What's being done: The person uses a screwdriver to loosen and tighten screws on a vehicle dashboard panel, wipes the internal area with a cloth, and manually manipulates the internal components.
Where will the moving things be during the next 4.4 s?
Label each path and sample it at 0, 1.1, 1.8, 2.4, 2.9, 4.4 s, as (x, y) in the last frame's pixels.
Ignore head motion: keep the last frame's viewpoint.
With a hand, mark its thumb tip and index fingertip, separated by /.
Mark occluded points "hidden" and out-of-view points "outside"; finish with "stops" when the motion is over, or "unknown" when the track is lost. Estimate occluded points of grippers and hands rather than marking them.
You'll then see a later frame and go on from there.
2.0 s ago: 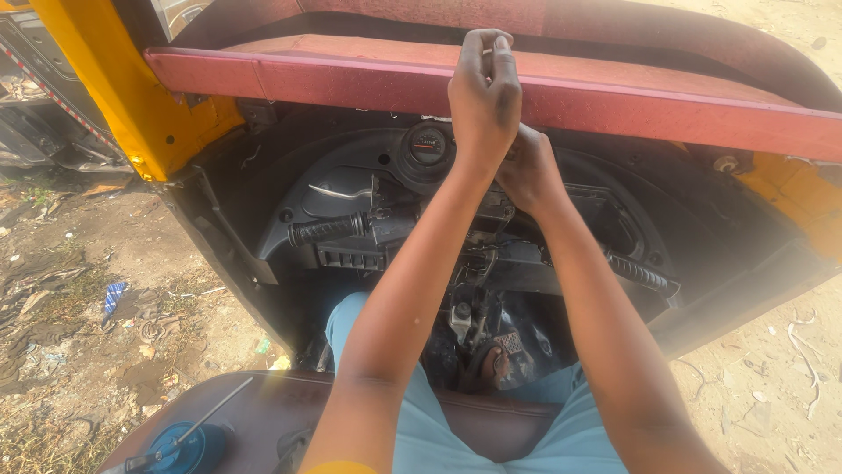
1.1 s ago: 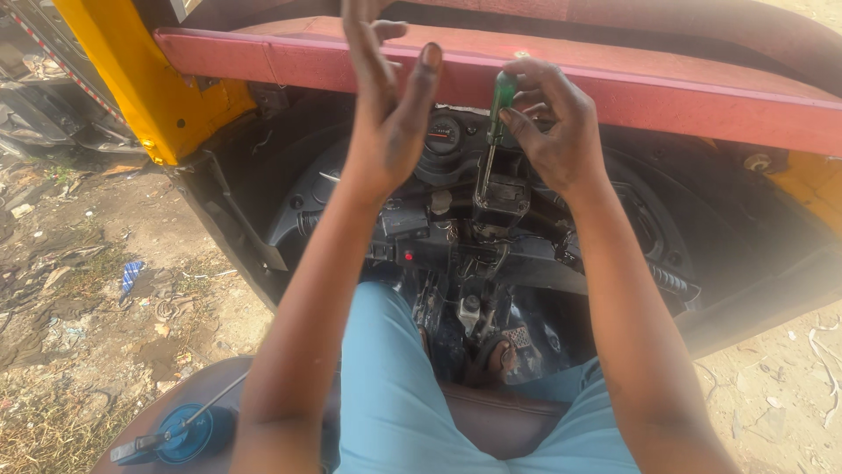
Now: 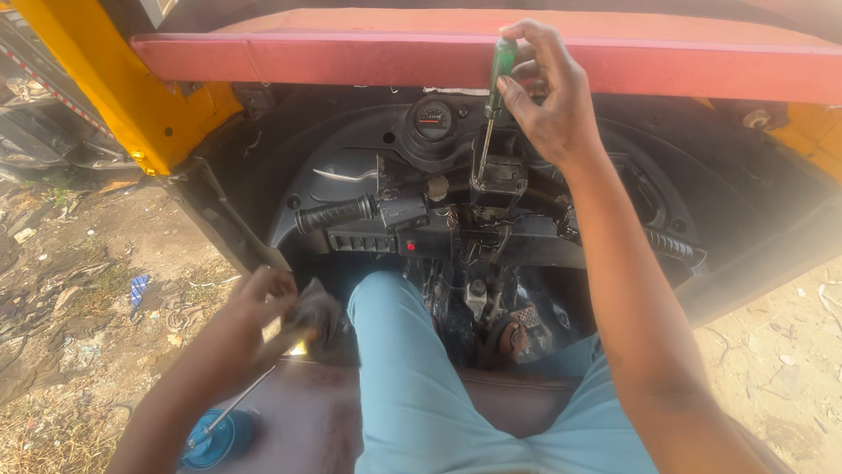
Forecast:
green-handled screwdriver: (493, 111) (482, 130) (480, 143) (477, 116) (475, 132) (513, 119)
dark grey cloth: (316, 323) (476, 59) (510, 60) (489, 52) (476, 104) (500, 151)
left hand: (308, 336)/(311, 305) (470, 44)/outside (481, 56)/(489, 10) (514, 61)/(490, 30) (514, 110)/(515, 88) (498, 134)/(520, 103)
right hand: (497, 86)/(506, 38) (483, 104)/(500, 42) (494, 90)/(507, 46) (496, 90)/(492, 54) (468, 86)/(468, 62) outside/(482, 61)

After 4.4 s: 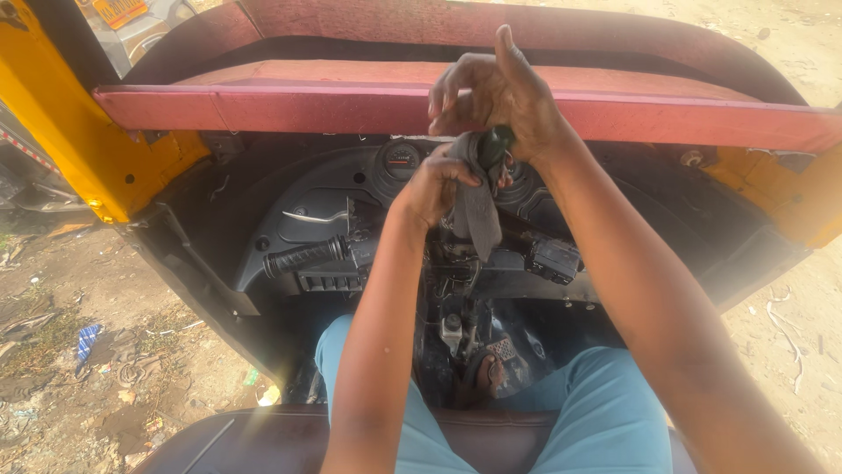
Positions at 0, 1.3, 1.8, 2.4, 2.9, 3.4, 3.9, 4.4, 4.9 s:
green-handled screwdriver: (484, 161) (445, 150) (466, 176) (439, 246) (409, 192) (417, 172) (434, 169) (437, 160) (452, 139)
dark grey cloth: (474, 195) (448, 185) (479, 224) (639, 172) hidden hidden hidden hidden hidden
left hand: (471, 174)/(490, 144) (456, 150)/(453, 146) (474, 183)/(474, 172) (431, 226)/(454, 237) (408, 189)/(402, 165) (422, 166)/(407, 140) (438, 159)/(423, 137) (462, 157)/(455, 133) (459, 140)/(457, 116)
right hand: (509, 35)/(453, 109) (449, 169)/(452, 130) (483, 205)/(477, 168) (725, 161)/(716, 137) (688, 247)/(682, 238) (641, 298)/(639, 289) (573, 199)/(564, 185) (388, 59)/(391, 95) (436, 34)/(427, 82)

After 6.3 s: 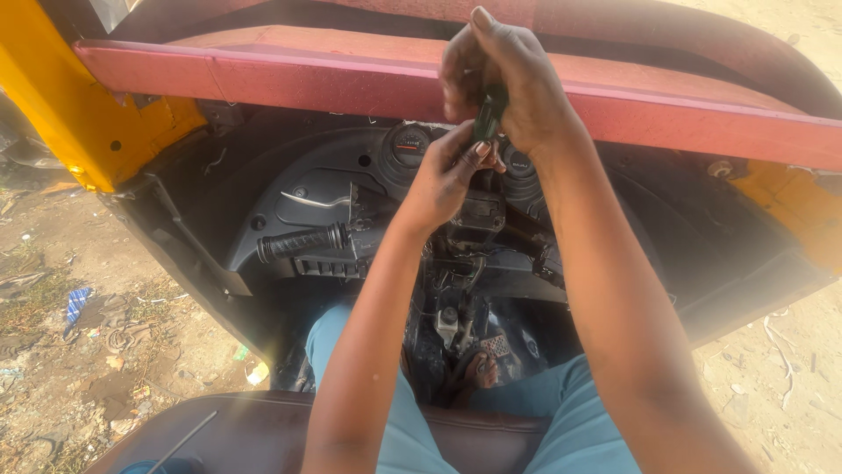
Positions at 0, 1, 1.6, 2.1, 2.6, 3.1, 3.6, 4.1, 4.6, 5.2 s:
green-handled screwdriver: (482, 145) (494, 167) (488, 167) (490, 162) (479, 172) (477, 173) (475, 158) (473, 160) stops
left hand: (490, 142)/(503, 132) (507, 165)/(522, 150) (514, 167)/(520, 149) (503, 176)/(520, 155) (490, 184)/(505, 144) (501, 173)/(507, 153) (494, 156)/(503, 142) (496, 160)/(492, 137) (498, 161)/(476, 132) (494, 163)/(471, 98)
right hand: (485, 17)/(473, 88) (515, 22)/(501, 91) (462, 51)/(461, 118) (502, 40)/(478, 105) (477, 53)/(451, 102) (484, 46)/(453, 114) (478, 93)/(458, 79) (468, 146)/(496, 118) (473, 132)/(501, 122) (488, 137)/(495, 115)

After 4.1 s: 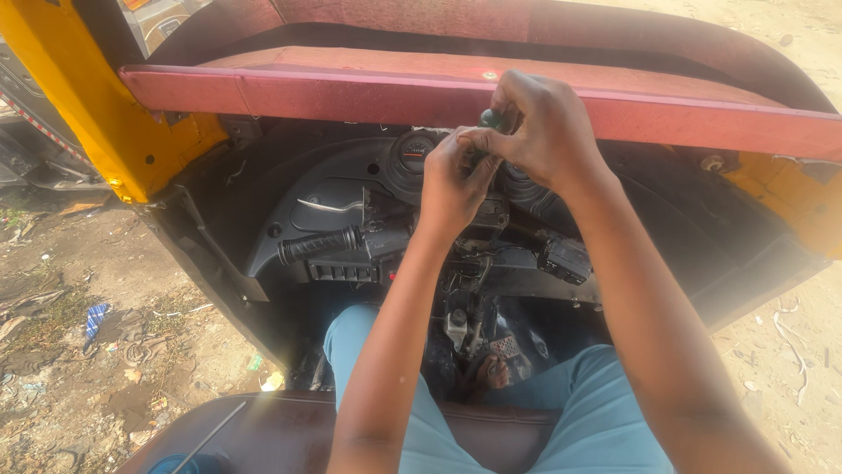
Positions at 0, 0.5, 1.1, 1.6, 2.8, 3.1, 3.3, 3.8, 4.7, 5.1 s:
green-handled screwdriver: (479, 153) (482, 156) (477, 155) (471, 150) (491, 154) (474, 138) (496, 180) hidden hidden hidden
left hand: (500, 152)/(496, 131) (502, 153)/(481, 127) (498, 155)/(476, 96) (492, 142)/(487, 121) (500, 151)/(478, 122) (478, 139)/(468, 126) (474, 140)/(476, 133) (381, 249)/(383, 237) (317, 220)/(315, 219) (309, 217)/(303, 208)
right hand: (474, 140)/(499, 114) (479, 126)/(504, 117) (492, 130)/(498, 110) (487, 137)/(465, 99) (471, 101)/(521, 121) (468, 97)/(451, 81) (465, 53)/(450, 97) (551, 252)/(534, 272) (458, 396)/(465, 400) (450, 411)/(459, 414)

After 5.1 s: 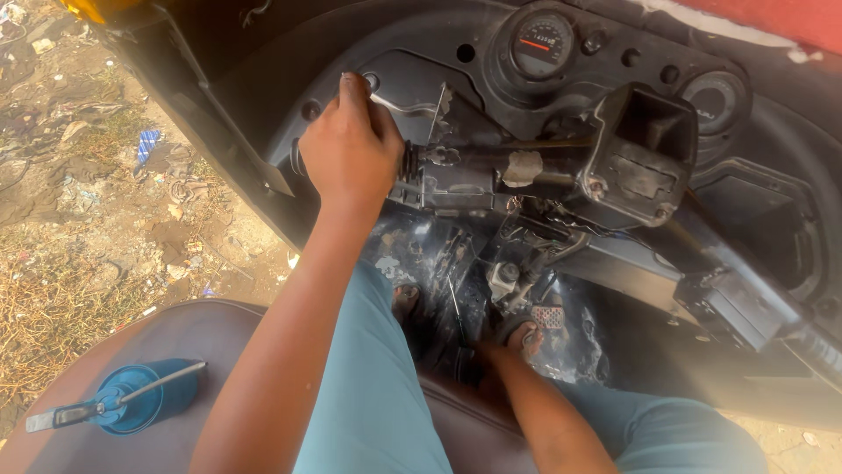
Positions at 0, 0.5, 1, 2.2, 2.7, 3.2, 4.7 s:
green-handled screwdriver: hidden hidden hidden (837, 182) (816, 185) (816, 174) (821, 83)
left hand: (370, 104)/(364, 87) (382, 90)/(372, 62) (351, 106)/(345, 76) (550, 125)/(564, 101) (530, 141)/(553, 116) (534, 149)/(556, 127) (839, 106)/(834, 100)
right hand: (470, 351)/(477, 355) (458, 349)/(465, 352) (448, 335)/(455, 331) outside outside outside outside

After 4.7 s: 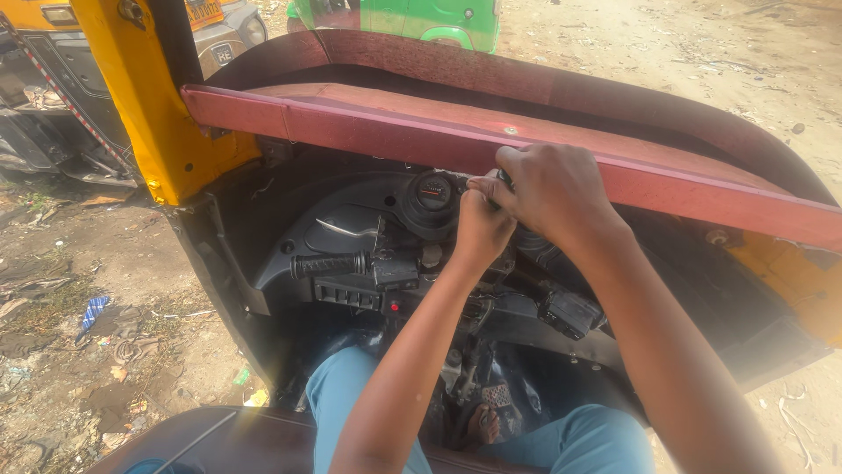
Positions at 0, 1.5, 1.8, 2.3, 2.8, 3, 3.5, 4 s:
green-handled screwdriver: (497, 195) (510, 213) (497, 211) (496, 204) (529, 225) (517, 229) (508, 228) (507, 224)
left hand: (521, 203)/(519, 201) (531, 230)/(508, 236) (519, 206)/(508, 208) (520, 214)/(515, 220) (541, 240)/(539, 246) (543, 231)/(542, 221) (525, 231)/(533, 221) (533, 230)/(529, 231)
right hand: (480, 185)/(513, 176) (488, 139)/(481, 184) (515, 109)/(497, 141) (485, 118)/(473, 157) (515, 173)/(509, 207) (544, 141)/(524, 180) (500, 152)/(497, 188) (495, 149)/(485, 193)

